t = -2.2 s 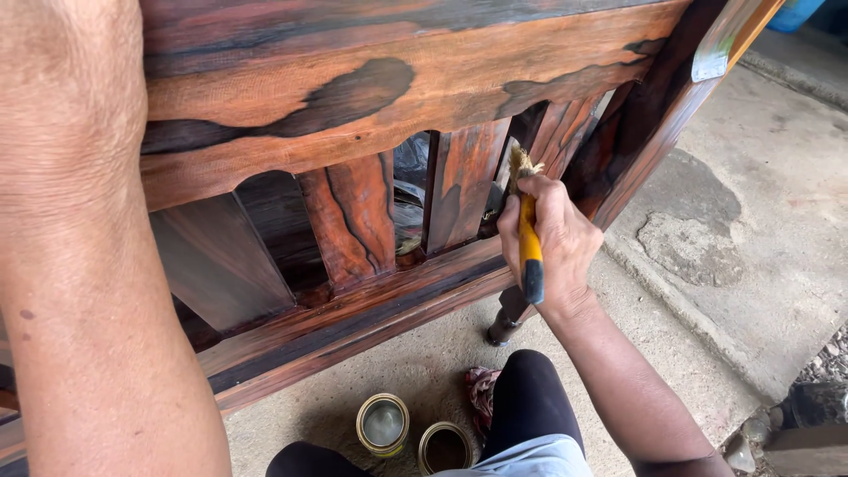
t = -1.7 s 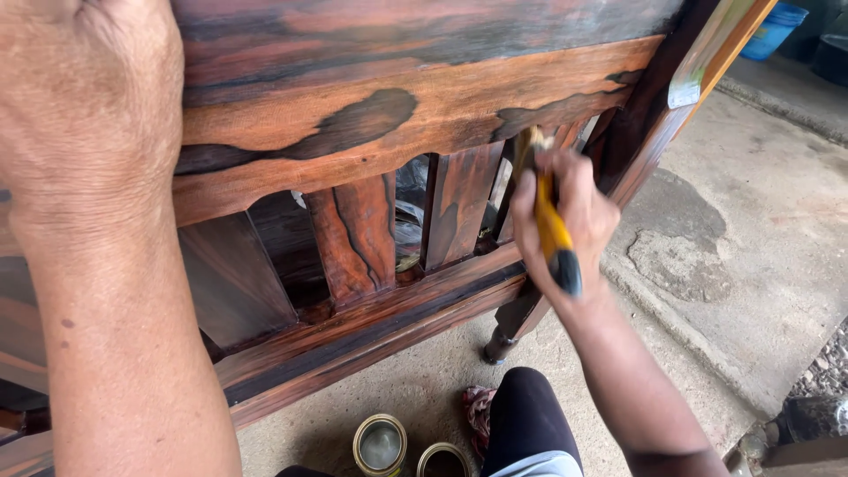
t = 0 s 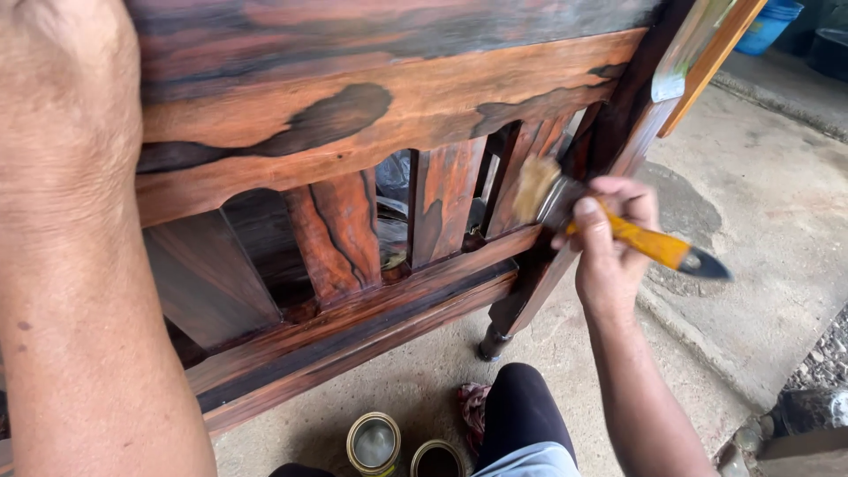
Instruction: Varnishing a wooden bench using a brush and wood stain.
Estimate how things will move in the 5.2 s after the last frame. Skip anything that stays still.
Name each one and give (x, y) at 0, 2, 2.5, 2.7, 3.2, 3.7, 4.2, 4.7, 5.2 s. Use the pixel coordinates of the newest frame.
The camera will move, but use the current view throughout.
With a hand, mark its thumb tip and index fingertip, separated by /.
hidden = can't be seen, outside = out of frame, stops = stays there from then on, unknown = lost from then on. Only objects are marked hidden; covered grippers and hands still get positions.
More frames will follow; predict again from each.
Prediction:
yellow-handled paintbrush: (620, 229) (612, 210) (630, 180) (593, 213) (653, 224) (543, 227) (584, 167) (557, 252) (442, 271)
left hand: (98, 196)/(88, 216) (218, 342)/(213, 336) unknown
right hand: (574, 203)/(585, 193) (578, 196)/(605, 184) (592, 189)/(610, 173) (576, 217)/(590, 199) (598, 231)/(616, 216) (517, 241)/(529, 218) (554, 193)/(569, 176) (531, 270)/(546, 256) (431, 283)/(441, 278)

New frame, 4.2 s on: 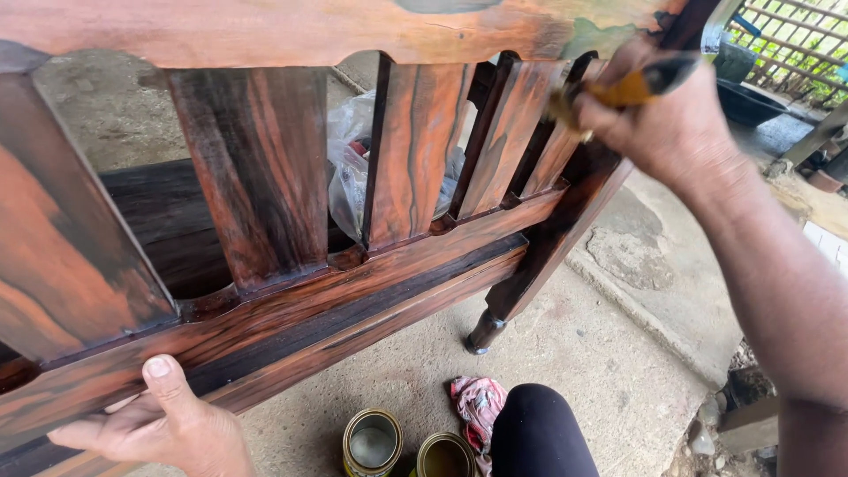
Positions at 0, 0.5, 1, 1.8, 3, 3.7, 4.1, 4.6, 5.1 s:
yellow-handled paintbrush: (613, 93) (581, 180) (486, 181) (535, 64) (540, 144) (519, 120) (485, 168) (502, 171) (500, 146)
left hand: (168, 368)/(68, 430) (158, 352)/(51, 393) (167, 340)/(61, 374) (189, 332)/(97, 376) (82, 344)/outside (34, 407)/outside (9, 399)/outside (24, 379)/outside (120, 424)/(75, 404)
right hand: (584, 118)/(596, 105) (556, 199)/(568, 187) (471, 195)/(484, 189) (515, 71)/(542, 64) (505, 124)/(506, 129) (485, 85)/(482, 88) (465, 179)/(469, 184) (477, 209)/(459, 183) (450, 148)/(454, 132)

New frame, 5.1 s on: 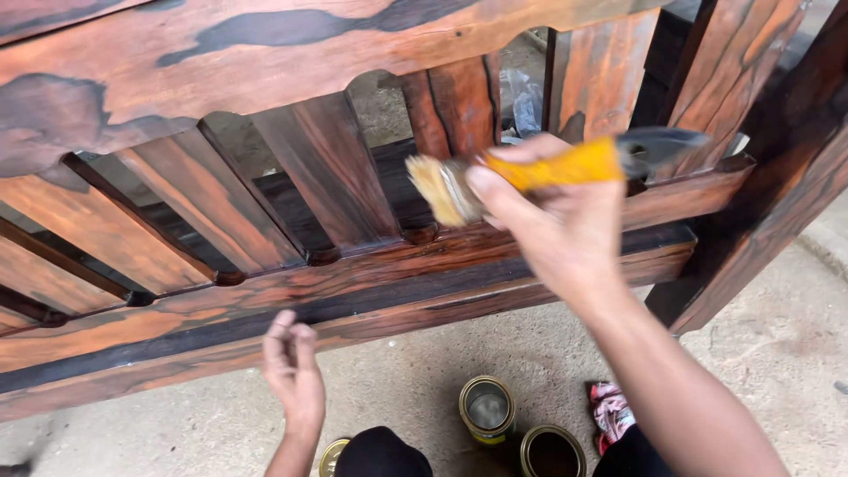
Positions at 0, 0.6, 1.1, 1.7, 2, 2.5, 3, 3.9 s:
yellow-handled paintbrush: (543, 171) (484, 129) (359, 247) (336, 219) (342, 244) (346, 243) (298, 136) (323, 215)
left hand: (300, 334)/(282, 316) (434, 396)/(437, 364) (427, 407)/(421, 377) stops
right hand: (481, 176)/(490, 159) (408, 130)/(424, 130) (317, 241)/(327, 238) (296, 228)/(303, 230) (302, 237)/(313, 242) (305, 239)/(316, 243) (226, 131)/(248, 143) (297, 229)/(329, 229)

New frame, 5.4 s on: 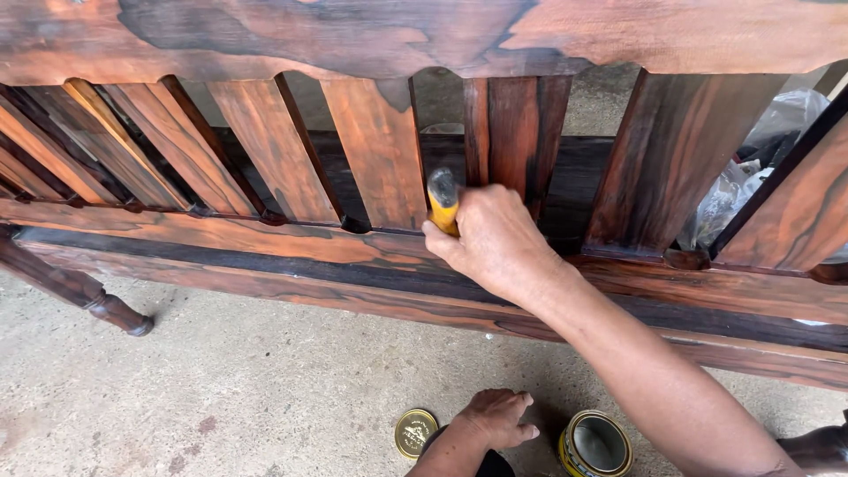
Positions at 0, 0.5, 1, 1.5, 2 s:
yellow-handled paintbrush: (444, 209) (457, 211) (398, 189) (353, 206) (412, 264)
right hand: (426, 223)/(453, 226) (432, 220)/(453, 233) (352, 194)/(360, 195) (335, 218)/(354, 221) (382, 287)/(404, 276)

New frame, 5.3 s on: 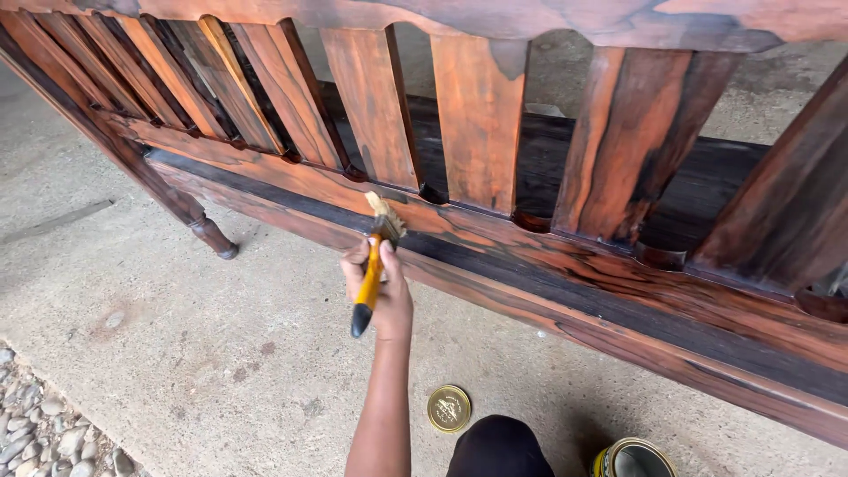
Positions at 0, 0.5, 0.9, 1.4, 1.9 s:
yellow-handled paintbrush: (374, 262) (528, 341) (487, 313) (700, 423) (722, 397)
left hand: (393, 247)/(379, 252) (547, 319)/(538, 314) (517, 287)/(494, 283) (709, 416)/(720, 393) (590, 385)/(578, 362)

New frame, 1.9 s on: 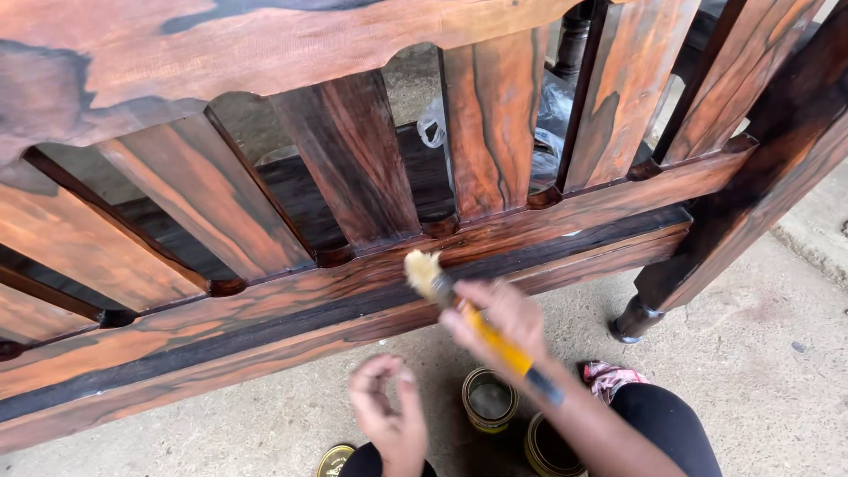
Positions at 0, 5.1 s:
yellow-handled paintbrush: (480, 326) (721, 242)
right hand: (457, 310)/(470, 288) (708, 207)/(725, 215)

